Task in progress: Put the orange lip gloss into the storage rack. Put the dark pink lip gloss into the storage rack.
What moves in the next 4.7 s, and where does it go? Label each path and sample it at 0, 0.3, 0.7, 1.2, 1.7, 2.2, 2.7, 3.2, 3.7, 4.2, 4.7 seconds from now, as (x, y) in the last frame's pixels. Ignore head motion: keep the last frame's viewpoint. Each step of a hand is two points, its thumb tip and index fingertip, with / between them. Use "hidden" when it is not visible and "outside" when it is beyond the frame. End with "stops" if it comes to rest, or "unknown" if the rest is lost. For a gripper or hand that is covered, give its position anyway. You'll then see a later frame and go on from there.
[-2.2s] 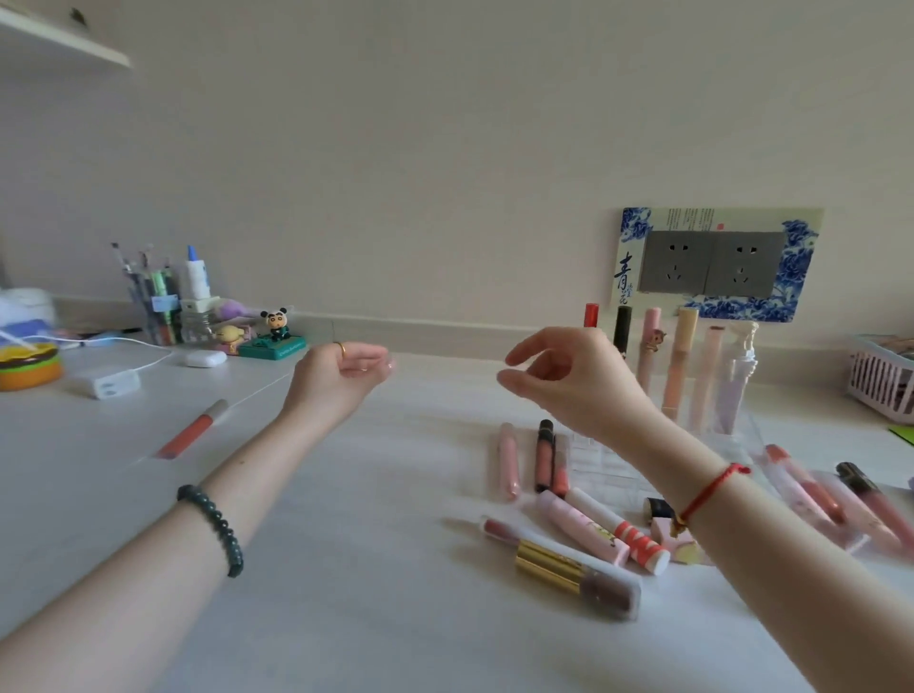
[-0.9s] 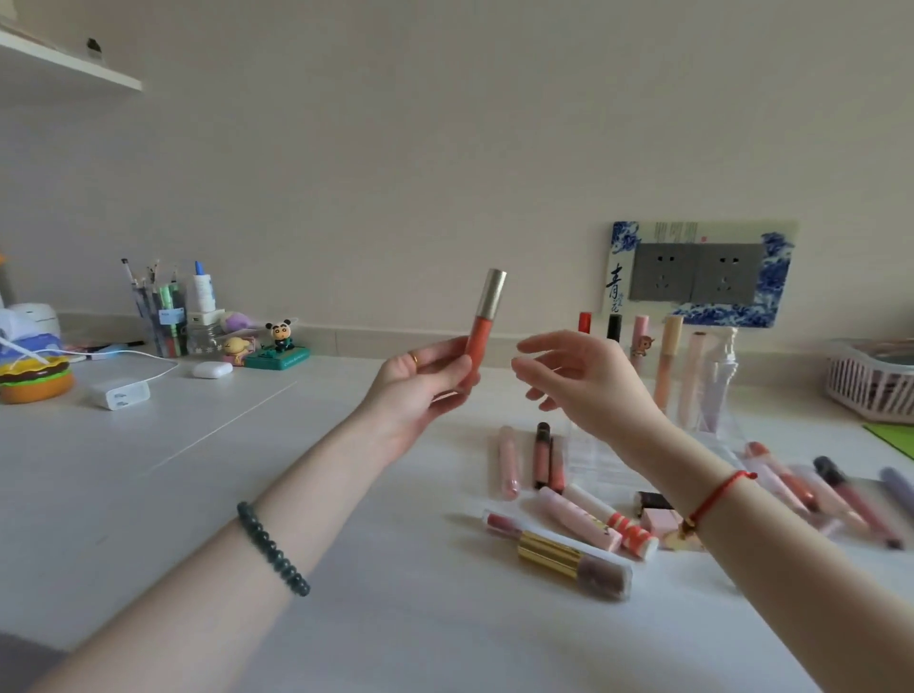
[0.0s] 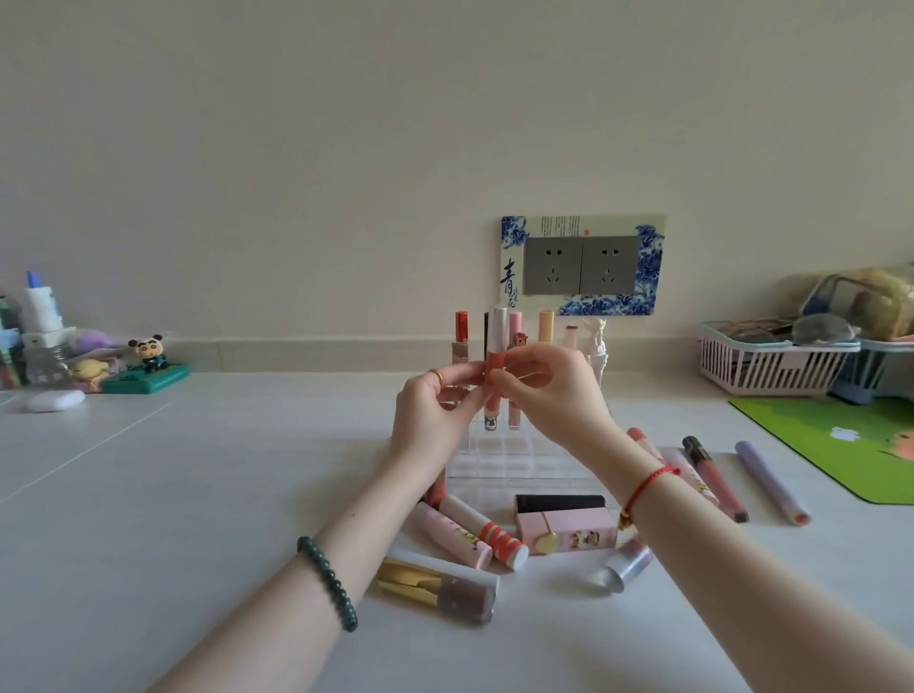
orange lip gloss with silver cap: (496, 360) (474, 383) (476, 387) (459, 417) (456, 428) stops
dark pink lip gloss with frosted cap: (631, 562) (631, 562) (631, 562) (631, 562) (631, 562) (631, 562) (631, 562) (631, 562) (659, 559) (619, 426) (499, 367)
left hand: (497, 378)/(499, 361) (469, 397)/(476, 381) (470, 402)/(475, 384) (459, 422)/(462, 412) (454, 423)/(457, 409) (456, 420)/(454, 406) (453, 419)/(453, 406) (450, 417)/(450, 413) (440, 427)/(442, 423) (434, 434)/(441, 429) (437, 439)/(449, 447)
right hand: (492, 371)/(489, 363) (472, 394)/(470, 379) (474, 399)/(472, 385) (464, 418)/(458, 409) (460, 422)/(457, 424) (460, 422)/(462, 423) (456, 421)/(459, 419) (540, 397)/(531, 384) (644, 573)/(639, 543) (609, 424)/(605, 428) (504, 348)/(508, 345)

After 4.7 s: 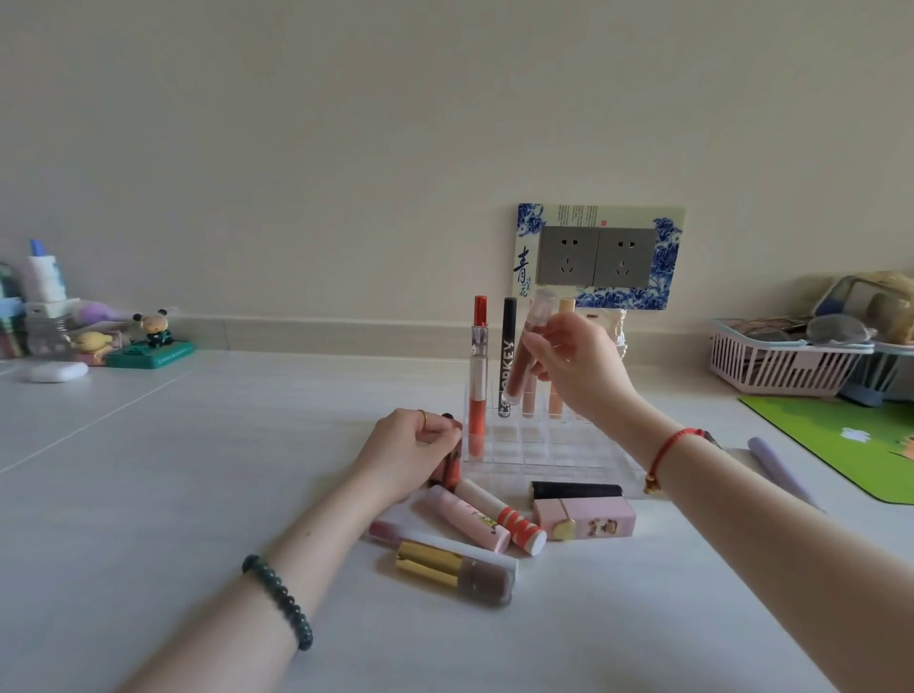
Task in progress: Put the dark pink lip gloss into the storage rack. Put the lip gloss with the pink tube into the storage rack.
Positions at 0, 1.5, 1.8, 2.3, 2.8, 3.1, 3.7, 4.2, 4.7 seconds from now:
dark pink lip gloss with frosted cap: (527, 350) (518, 377) stops
pink tube lip gloss: (413, 488) (413, 488) (412, 465) (412, 440) (502, 373) (557, 410) (562, 362) (543, 358) (535, 378)
left hand: (454, 423)/(464, 432) (392, 394)/(395, 386) (417, 440)/(392, 445) (407, 419)/(395, 463) (469, 377)/(491, 368) (509, 411)/(545, 420) (504, 388)/(508, 373) (456, 421)/(455, 407) (456, 429)/(459, 418)
right hand: (525, 333)/(528, 331) (570, 431)/(570, 421) (587, 437)/(585, 429) (591, 434)/(582, 430) (557, 408)/(548, 385) (545, 369)/(512, 347) (561, 335)/(549, 318) (539, 330)/(536, 321) (527, 357)/(536, 334)

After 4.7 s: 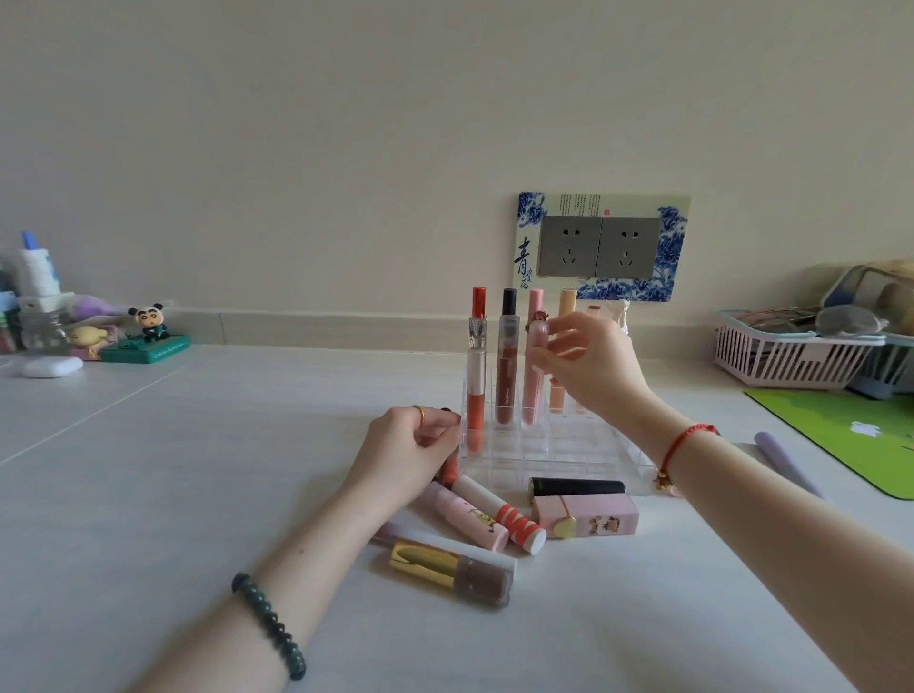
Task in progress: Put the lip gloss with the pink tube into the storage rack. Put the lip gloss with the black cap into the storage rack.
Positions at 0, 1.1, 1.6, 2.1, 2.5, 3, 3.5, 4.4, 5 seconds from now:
coral lip gloss with black cap: (440, 449) (440, 449) (435, 442) (407, 443) (391, 379) (522, 378) (554, 413) (565, 362) (565, 376)
left hand: (453, 424)/(457, 413) (432, 425)/(426, 404) (431, 437)/(441, 440) (411, 441)/(395, 431) (387, 385)/(390, 369) (506, 406)/(527, 376) (535, 428)/(554, 405) (478, 437)/(454, 412) (472, 442)/(459, 419)
right hand: (526, 349)/(536, 326) (577, 401)/(596, 370) (574, 432)/(588, 407) (575, 436)/(581, 420) (574, 438)/(579, 422) (554, 417)/(551, 390) (549, 415)/(560, 395) (562, 354)/(569, 339) (562, 369)/(564, 354)

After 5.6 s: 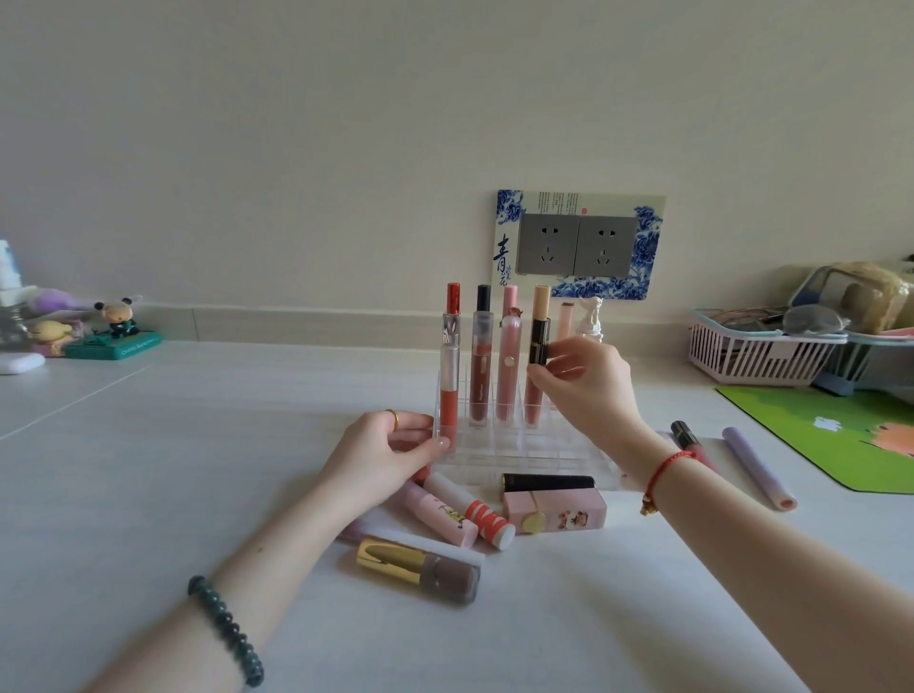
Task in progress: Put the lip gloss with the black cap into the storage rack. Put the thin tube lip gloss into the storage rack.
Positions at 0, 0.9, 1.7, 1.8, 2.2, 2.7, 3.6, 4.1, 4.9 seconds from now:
pink lip gloss with black cap: (691, 447) (691, 447) (704, 462) (707, 463) (727, 393) (579, 338) (566, 374) stops
right hand: (531, 364)/(534, 351) (677, 366)/(676, 354) (686, 443)/(700, 430) (690, 446)/(707, 444) (716, 382)/(709, 377) (579, 332)/(574, 314) (564, 371)/(562, 358) (642, 357)/(636, 349) (602, 415)/(625, 409)

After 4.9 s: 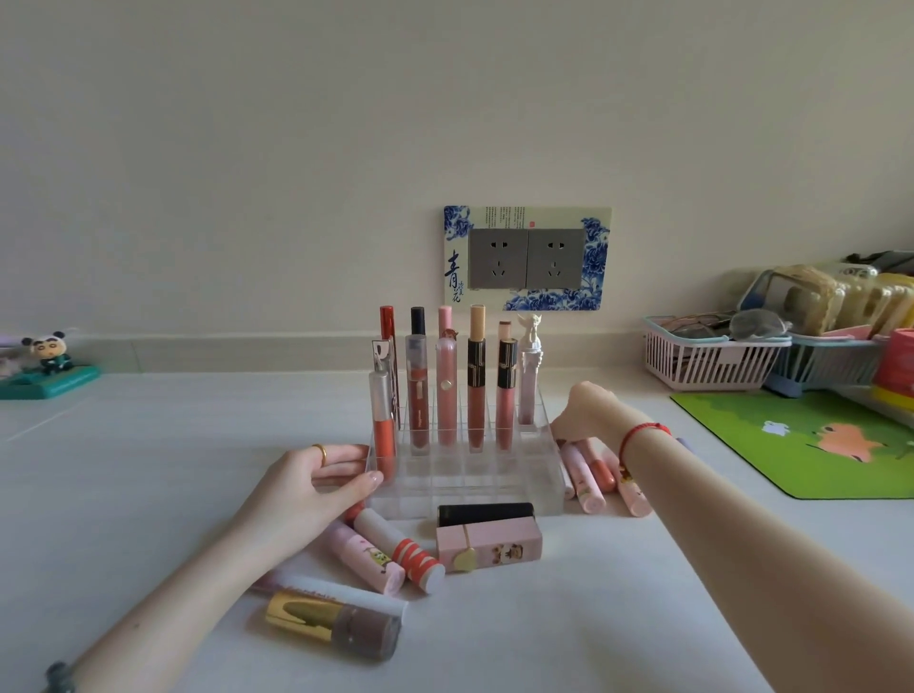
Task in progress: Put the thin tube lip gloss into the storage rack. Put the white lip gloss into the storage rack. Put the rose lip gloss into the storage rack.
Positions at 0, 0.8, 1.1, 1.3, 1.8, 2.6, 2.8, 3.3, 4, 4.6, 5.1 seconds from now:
white lip gloss: (561, 451) (566, 353) (535, 378) (532, 395) (528, 406) (520, 399) stops
slim rose lip gloss with metallic cap: (353, 510) (353, 510) (353, 510) (353, 510) (353, 510) (353, 510) (353, 510) (353, 510) (334, 491) (306, 421) (392, 413)
left hand: (380, 475)/(372, 457) (379, 475)/(373, 455) (380, 474)/(374, 455) (381, 473)/(375, 458) (381, 474)/(374, 445) (380, 472)/(371, 443) (368, 458)/(360, 431) (348, 466)/(354, 432) (354, 467)/(349, 456) (318, 422)/(325, 403) (409, 422)/(412, 397)
right hand: (552, 432)/(572, 426) (574, 318)/(573, 320) (540, 348)/(543, 345) (535, 359)/(538, 361) (533, 368)/(538, 373) (543, 376)/(550, 366) (542, 369)/(543, 359) (447, 467)/(437, 458) (455, 464)/(442, 455) (451, 452)/(437, 446) (398, 414)/(390, 399)

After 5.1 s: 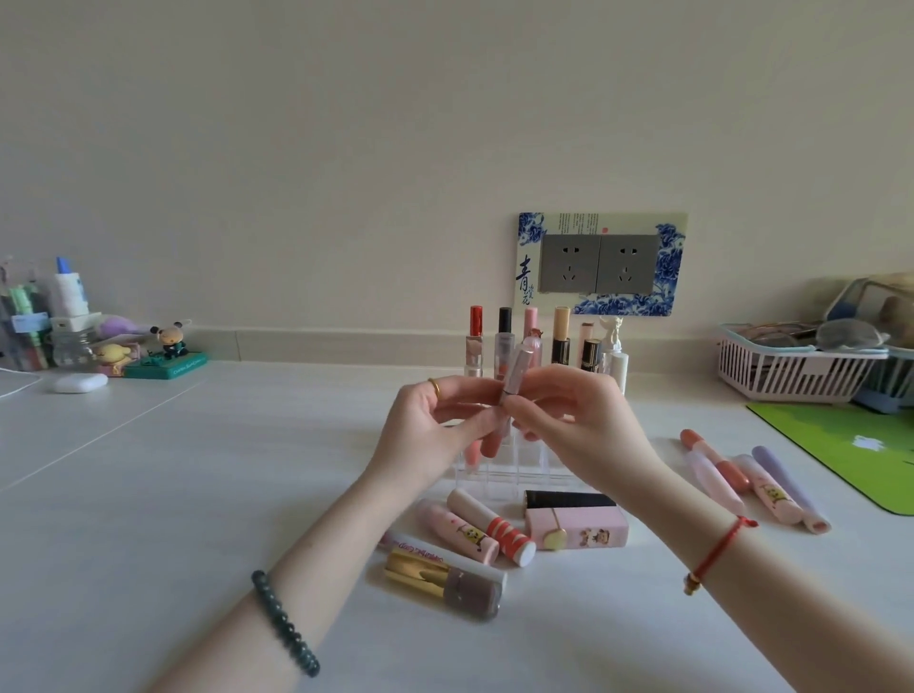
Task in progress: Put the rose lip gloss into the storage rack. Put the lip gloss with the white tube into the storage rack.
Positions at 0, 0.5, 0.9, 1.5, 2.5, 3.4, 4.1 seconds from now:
slim rose lip gloss with metallic cap: (510, 397) (517, 387) (500, 419) stops
slim white tube lip gloss with pink end: (440, 557) (440, 557) (440, 557) (440, 557) (440, 557) (442, 538) (470, 466)
brown lip gloss with gold cap: (443, 582) (443, 582) (443, 582) (443, 582) (443, 582) (406, 671) (582, 565)
left hand: (515, 409)/(514, 387) (461, 388)/(467, 379) (445, 397)/(450, 390) (440, 397)/(445, 393) (450, 501)/(448, 489) (424, 526)/(427, 534) (450, 472)/(457, 472)
right hand: (501, 402)/(495, 387) (516, 389)/(509, 378) (498, 409)/(495, 402) (500, 412)/(504, 398) (663, 440)/(656, 433) outside/(376, 651) (588, 583)/(560, 551)

